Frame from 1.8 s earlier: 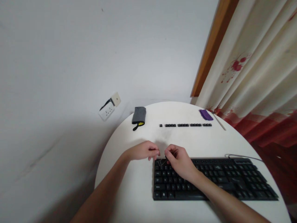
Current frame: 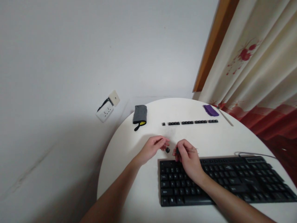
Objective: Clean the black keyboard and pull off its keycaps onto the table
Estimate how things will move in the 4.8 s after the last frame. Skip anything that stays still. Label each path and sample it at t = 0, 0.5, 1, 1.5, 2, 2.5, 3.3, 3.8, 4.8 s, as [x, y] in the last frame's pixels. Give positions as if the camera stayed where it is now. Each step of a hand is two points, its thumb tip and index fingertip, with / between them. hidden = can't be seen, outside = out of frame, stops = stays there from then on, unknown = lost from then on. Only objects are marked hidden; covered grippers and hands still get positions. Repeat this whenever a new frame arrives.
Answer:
wire keycap puller: [179, 151] [181, 150] [181, 146] [184, 152] [183, 152] [178, 134] [170, 130] [167, 127] [166, 127]
black keycap: [168, 150] [172, 149] [167, 141] [172, 145] [173, 147] [171, 133] [166, 131] [164, 128] [164, 127]
left hand: [167, 140]/[170, 143] [173, 152]/[172, 144] [168, 141]/[170, 139] [173, 148]/[171, 144] [171, 147]/[172, 147] [153, 132]/[153, 130] [153, 134]/[154, 133] stops
right hand: [179, 143]/[177, 152] [179, 143]/[177, 150] [184, 140]/[180, 147] [177, 147]/[174, 145] [174, 150]/[173, 148] [172, 135]/[171, 132] [168, 133]/[169, 134] [167, 129]/[168, 131] [165, 129]/[167, 130]

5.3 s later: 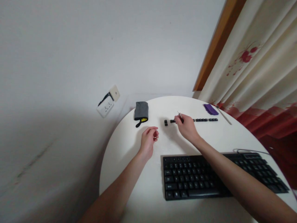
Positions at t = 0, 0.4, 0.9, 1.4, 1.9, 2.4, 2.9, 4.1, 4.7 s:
wire keycap puller: [181, 118] [192, 150] [188, 164] [181, 166] [178, 170] [184, 162] [188, 150] stops
black keycap: [171, 165] [171, 165] [171, 165] [171, 165] [172, 164] [173, 163] [176, 145] stops
left hand: [156, 131]/[157, 129] [165, 135]/[168, 136] [166, 135]/[168, 137] [164, 134]/[166, 135] [164, 134]/[166, 135] [166, 134]/[168, 137] [175, 143]/[177, 142] [177, 148]/[177, 146] [177, 150]/[177, 145]
right hand: [176, 117]/[175, 122] [192, 142]/[187, 148] [180, 160]/[180, 167] [173, 170]/[174, 167] [168, 175]/[169, 170] [180, 157]/[179, 165] [189, 148]/[184, 148] stops

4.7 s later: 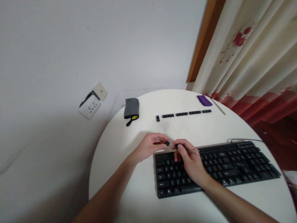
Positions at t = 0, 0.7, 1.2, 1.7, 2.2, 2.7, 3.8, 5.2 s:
wire keycap puller: [178, 147] [179, 145] [188, 149] [182, 156] [185, 151] [171, 124] [165, 119] [187, 128]
black keycap: [167, 143] [164, 138] [165, 139] [170, 149] [171, 144] [166, 125] [161, 120] [161, 120]
left hand: [168, 148]/[169, 142] [164, 138]/[165, 137] [165, 141]/[166, 138] [169, 151]/[169, 146] [165, 138]/[166, 131] [151, 128]/[153, 127] [149, 128]/[152, 127] [151, 130]/[154, 130]
right hand: [178, 145]/[174, 145] [181, 143]/[176, 143] [188, 143]/[182, 150] [172, 155]/[170, 149] [174, 147]/[174, 145] [168, 128]/[168, 126] [164, 122]/[165, 122] [188, 119]/[180, 123]

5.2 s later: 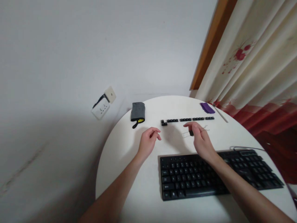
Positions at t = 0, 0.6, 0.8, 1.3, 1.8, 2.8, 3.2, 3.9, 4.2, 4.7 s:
wire keycap puller: [192, 132] [189, 161] [189, 162] [181, 166] [184, 166] [183, 166] [183, 165] [184, 165] [184, 161] [197, 153]
black keycap: [173, 165] [173, 165] [173, 165] hidden hidden hidden hidden hidden [174, 164] [180, 151]
left hand: [158, 133]/[160, 133] [168, 143]/[171, 144] [168, 143]/[171, 144] [166, 142]/[171, 142] [162, 135]/[165, 129] [165, 135]/[165, 127] [165, 135]/[165, 127] [166, 139]/[170, 139] [170, 143]/[174, 143] [180, 151]/[183, 146]
right hand: [194, 124]/[185, 127] [183, 156]/[185, 163] [180, 158]/[182, 166] [174, 161]/[175, 169] [175, 162]/[176, 169] [175, 162]/[176, 168] [175, 163]/[176, 169] [176, 160]/[178, 168] [178, 156]/[181, 165] [189, 148]/[189, 154]

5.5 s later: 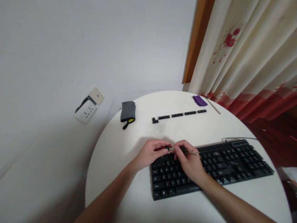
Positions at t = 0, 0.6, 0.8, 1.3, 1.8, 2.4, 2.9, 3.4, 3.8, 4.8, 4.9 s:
wire keycap puller: [183, 151] [195, 151] [186, 157] [180, 156] [169, 125] [166, 122] [164, 120] [163, 120] [164, 120] [183, 158] [182, 157]
black keycap: [168, 149] [165, 142] [166, 145] [169, 150] [165, 127] [163, 125] [160, 121] stops
left hand: [169, 151]/[171, 146] [164, 144]/[164, 141] [166, 147]/[166, 144] [167, 148]/[167, 145] [154, 135]/[156, 138] [153, 134]/[156, 137] [153, 134]/[155, 137] [153, 134]/[155, 137] [154, 135]/[156, 138] [165, 148]/[167, 152] [165, 148]/[168, 152]
right hand: [175, 147]/[175, 151] [191, 143]/[186, 152] [179, 150]/[173, 148] [172, 153]/[169, 150] [167, 128]/[168, 129] [166, 126]/[167, 128] [163, 123]/[164, 124] [163, 123]/[163, 124] [163, 121]/[164, 124] [176, 153]/[177, 160] [175, 155]/[177, 162]

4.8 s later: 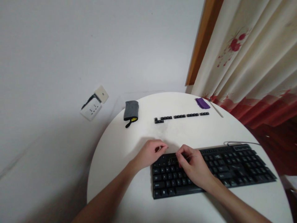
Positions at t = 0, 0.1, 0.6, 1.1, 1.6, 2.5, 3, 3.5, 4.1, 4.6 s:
wire keycap puller: [184, 158] [183, 158] [176, 167] [180, 161] [185, 152] [185, 155] [184, 153] [188, 150] [181, 160] [186, 153]
black keycap: [170, 162] [170, 162] [170, 158] [170, 154] [171, 150] [168, 150] [168, 147] [167, 145] [171, 153] [174, 144]
left hand: [166, 148]/[169, 152] [167, 148]/[169, 152] [166, 147]/[169, 151] [166, 147]/[167, 151] [165, 143]/[169, 144] [170, 152]/[170, 148] [170, 152]/[169, 147] [167, 147]/[169, 144] [171, 157]/[169, 155] [169, 151]/[169, 141]
right hand: [177, 153]/[178, 160] [176, 155]/[178, 162] [170, 163]/[168, 167] [173, 154]/[174, 166] [181, 147]/[178, 154] [177, 152]/[172, 153] [178, 150]/[174, 150] [190, 146]/[180, 150] [172, 159]/[171, 156] [177, 149]/[174, 146]

